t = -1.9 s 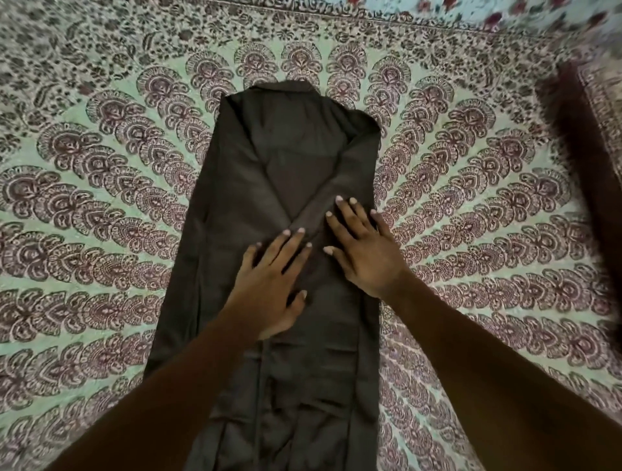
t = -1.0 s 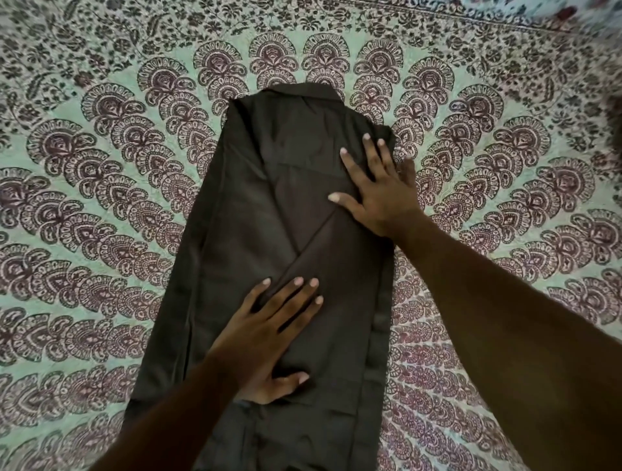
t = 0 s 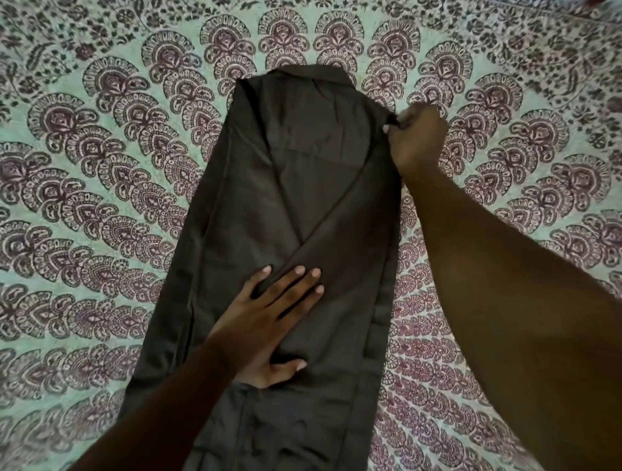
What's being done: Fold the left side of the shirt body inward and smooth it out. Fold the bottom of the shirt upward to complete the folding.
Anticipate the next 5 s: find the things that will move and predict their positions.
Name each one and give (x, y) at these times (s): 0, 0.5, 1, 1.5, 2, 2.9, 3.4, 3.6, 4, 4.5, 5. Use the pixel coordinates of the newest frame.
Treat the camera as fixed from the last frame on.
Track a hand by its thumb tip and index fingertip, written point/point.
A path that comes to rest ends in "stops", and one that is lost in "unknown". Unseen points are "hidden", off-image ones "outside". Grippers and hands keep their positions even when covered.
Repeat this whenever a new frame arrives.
dark brown button-up shirt: (287, 272) (285, 268) (285, 268) (285, 268) (278, 286) (262, 350) (248, 402) (248, 402) (248, 402) (248, 402) (242, 383)
left hand: (301, 361)/(313, 285) (306, 361)/(314, 286) (254, 444)/(250, 409) outside outside outside outside outside outside outside outside
right hand: (390, 126)/(399, 123) (360, 272)/(377, 263) (306, 418)/(351, 394) outside outside outside outside outside outside outside outside

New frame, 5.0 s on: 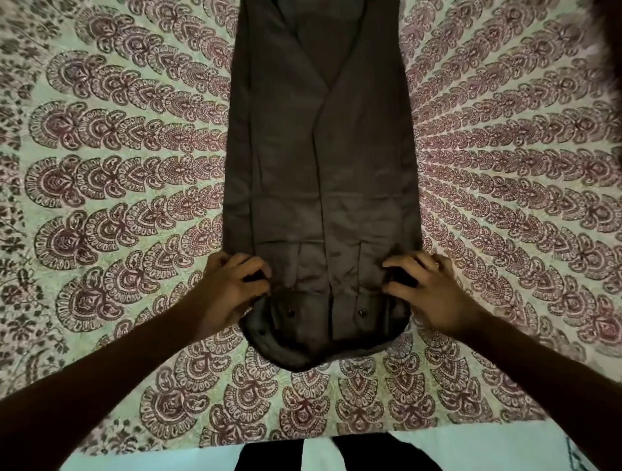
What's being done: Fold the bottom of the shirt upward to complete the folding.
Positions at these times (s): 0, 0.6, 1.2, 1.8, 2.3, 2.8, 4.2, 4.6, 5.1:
dark brown button-up shirt: (321, 141) (319, 109) (324, 109) (319, 104) (320, 94) (320, 94) (319, 10) (317, 33) (315, 20)
left hand: (247, 300)/(267, 292) (256, 162)/(251, 172) (233, 127)/(233, 143) (306, 151)/(299, 116) (307, 154)/(299, 116) (294, 162)/(283, 122) outside outside (298, 8)/outside
right hand: (405, 302)/(383, 287) (391, 148)/(392, 155) (402, 125)/(406, 135) (407, 116)/(410, 110) (326, 151)/(333, 120) (314, 170)/(317, 134) outside outside outside

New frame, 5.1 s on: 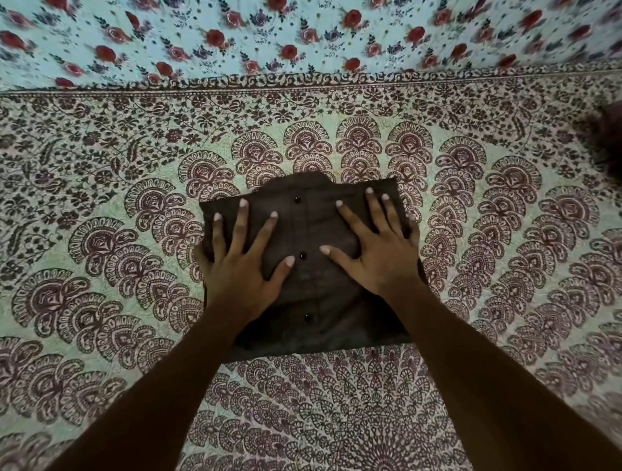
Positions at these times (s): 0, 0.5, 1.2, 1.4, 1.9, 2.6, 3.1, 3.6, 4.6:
dark brown button-up shirt: (311, 267) (311, 267) (325, 269) (332, 267) outside outside outside outside outside
left hand: (291, 257)/(272, 214) (270, 298)/(245, 252) (273, 307)/(263, 298) (312, 342)/(316, 311) outside/(47, 441) outside outside outside outside
right hand: (326, 247)/(343, 200) (313, 307)/(324, 256) (214, 230)/(259, 238) (275, 265)/(294, 241) outside outside outside outside outside

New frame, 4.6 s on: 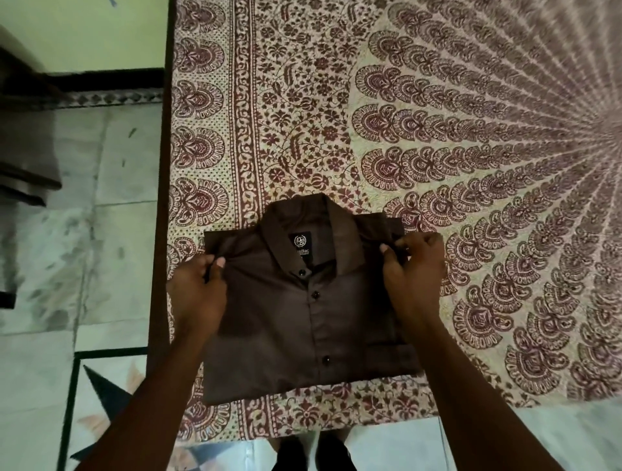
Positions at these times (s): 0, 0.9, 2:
left hand: (217, 259)/(215, 255) (222, 248)/(217, 241) (276, 343)/(254, 301)
right hand: (385, 247)/(393, 251) (372, 244)/(391, 233) (337, 345)/(355, 298)

